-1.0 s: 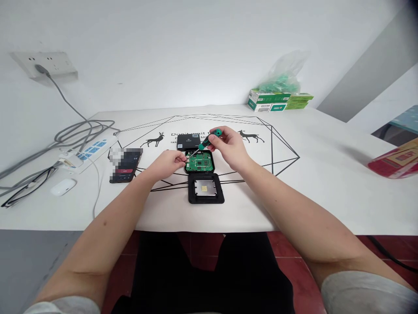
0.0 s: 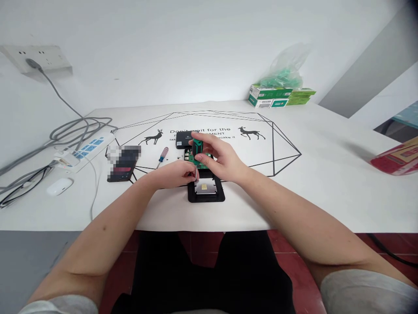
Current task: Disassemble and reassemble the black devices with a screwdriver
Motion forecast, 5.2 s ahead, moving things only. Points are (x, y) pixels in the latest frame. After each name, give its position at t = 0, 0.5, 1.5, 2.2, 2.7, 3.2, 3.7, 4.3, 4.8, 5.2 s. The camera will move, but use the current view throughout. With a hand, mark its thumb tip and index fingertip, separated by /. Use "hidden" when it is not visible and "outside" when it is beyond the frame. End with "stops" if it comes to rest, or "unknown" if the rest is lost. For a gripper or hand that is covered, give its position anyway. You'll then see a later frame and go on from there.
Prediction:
left hand: (192, 179)/(196, 185) (191, 180)/(196, 185) (174, 158)/(178, 160) (176, 159)/(178, 153) (173, 159)/(178, 158) stops
right hand: (196, 156)/(187, 136) (200, 153)/(192, 141) (207, 144)/(192, 133) (197, 151)/(198, 138) (203, 147)/(193, 136) (197, 148)/(206, 139) (197, 152)/(193, 139) (206, 142)/(195, 136) (197, 149)/(207, 141) (198, 151)/(198, 140)

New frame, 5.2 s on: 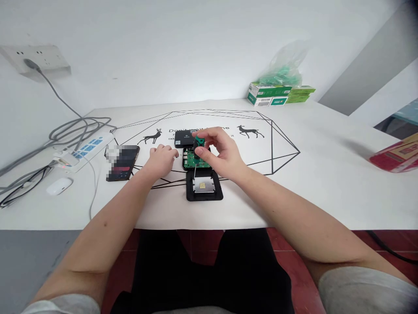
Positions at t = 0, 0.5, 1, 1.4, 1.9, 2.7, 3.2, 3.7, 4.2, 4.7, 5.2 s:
green and black screwdriver: (198, 147) (197, 148) (198, 148) (205, 149) (201, 139) (196, 146) (196, 145) (197, 142) (200, 141) (202, 139) (206, 134)
left hand: (171, 157)/(177, 158) (171, 157)/(177, 158) (170, 158)/(177, 157) (163, 154)/(171, 152) (158, 152)/(164, 150) (164, 153)/(170, 153) (172, 156)/(174, 155) (174, 154)/(174, 158) (176, 152)/(177, 155) (177, 152)/(179, 154) (179, 150)/(180, 153)
right hand: (196, 149)/(196, 138) (202, 143)/(192, 137) (195, 148)/(198, 140) (188, 150)/(211, 140) (201, 136)/(206, 129) (193, 150)/(193, 144) (195, 147)/(197, 140) (197, 143)/(200, 137) (201, 140)/(204, 133) (202, 138)/(207, 132) (207, 129)/(213, 124)

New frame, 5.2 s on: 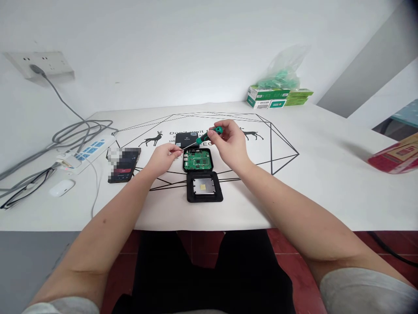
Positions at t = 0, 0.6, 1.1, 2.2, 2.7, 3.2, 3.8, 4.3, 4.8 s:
green and black screwdriver: (206, 136) (198, 146) (193, 159) (194, 164) (198, 163) (196, 167) (198, 161) stops
left hand: (180, 152)/(181, 155) (196, 187)/(196, 187) (195, 192)/(197, 194) (193, 189)/(197, 190) unknown
right hand: (207, 131)/(213, 127) (200, 153)/(194, 128) (193, 167)/(186, 150) (200, 162)/(187, 151) (185, 172)/(194, 152) (204, 157)/(188, 154) (191, 161)/(198, 153) (205, 156)/(188, 150) (191, 164)/(190, 147)

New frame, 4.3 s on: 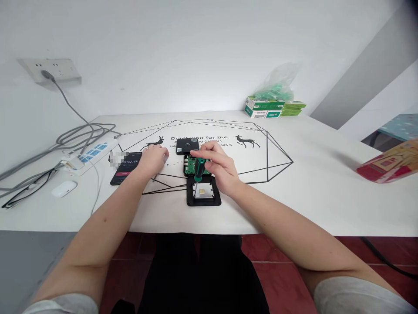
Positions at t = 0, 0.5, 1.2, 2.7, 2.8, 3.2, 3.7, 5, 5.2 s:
green and black screwdriver: (199, 168) (198, 167) (198, 170) (195, 168) (194, 168) (216, 142) (214, 143) (209, 159) (209, 160)
right hand: (206, 161)/(190, 156) (192, 168)/(192, 153) (206, 163)/(190, 157) (191, 169)/(188, 157) (188, 173)/(185, 157) (209, 146)/(216, 124) (205, 149)/(213, 128) (206, 166)/(200, 153) (205, 169)/(201, 155)

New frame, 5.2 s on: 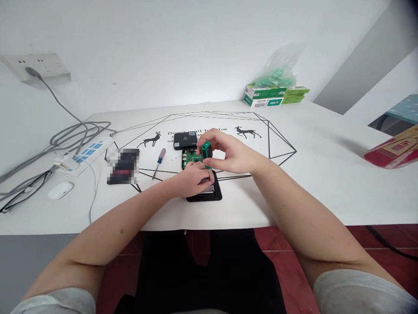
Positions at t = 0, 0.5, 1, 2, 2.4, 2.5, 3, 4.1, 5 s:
green and black screwdriver: (206, 154) (211, 156) (214, 154) (218, 157) (216, 154) (214, 153) stops
left hand: (208, 182)/(211, 186) (210, 183)/(212, 186) (197, 174)/(197, 170) (193, 176)/(192, 157) (195, 180)/(191, 155) (195, 179)/(191, 155) unknown
right hand: (204, 163)/(198, 149) (208, 160)/(202, 147) (207, 156)/(215, 143) (206, 151)/(219, 148) (214, 146)/(212, 146) (219, 144)/(207, 146) (210, 147)/(205, 144) (218, 147)/(198, 144) (212, 148)/(209, 147)

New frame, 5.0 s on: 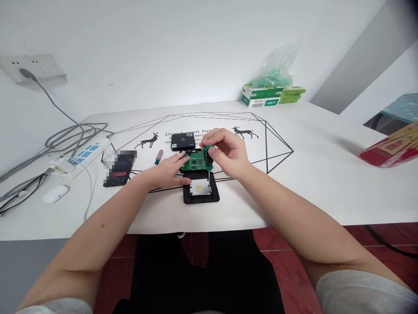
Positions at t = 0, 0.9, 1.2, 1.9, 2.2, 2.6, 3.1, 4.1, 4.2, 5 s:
green and black screwdriver: (208, 156) (209, 157) (211, 156) (215, 157) (216, 157) (210, 157) (228, 154) hidden hidden hidden
black device cover with metal plate: (201, 188) (201, 188) (201, 188) (201, 188) (201, 188) (202, 187) (201, 186) (180, 148) (181, 149) (192, 155)
black device case with green circuit board: (194, 161) (194, 161) (194, 161) (194, 161) (194, 161) (194, 161) (194, 161) (194, 169) stops
left hand: (192, 181)/(189, 157) (192, 182)/(189, 157) (192, 181)/(189, 157) (192, 181)/(189, 157) (192, 182)/(191, 157) (201, 197)/(203, 184) (198, 191)/(197, 182) (184, 149)/(178, 145) (185, 150)/(178, 145) (190, 171)/(182, 139)
right hand: (209, 149)/(205, 149) (203, 151)/(211, 148) (197, 156)/(214, 150) (202, 158)/(219, 147) (197, 155)/(223, 149) (192, 158)/(207, 150) (215, 148)/(222, 150) (193, 170)/(206, 169) (194, 173)/(203, 165) (199, 173)/(192, 145)

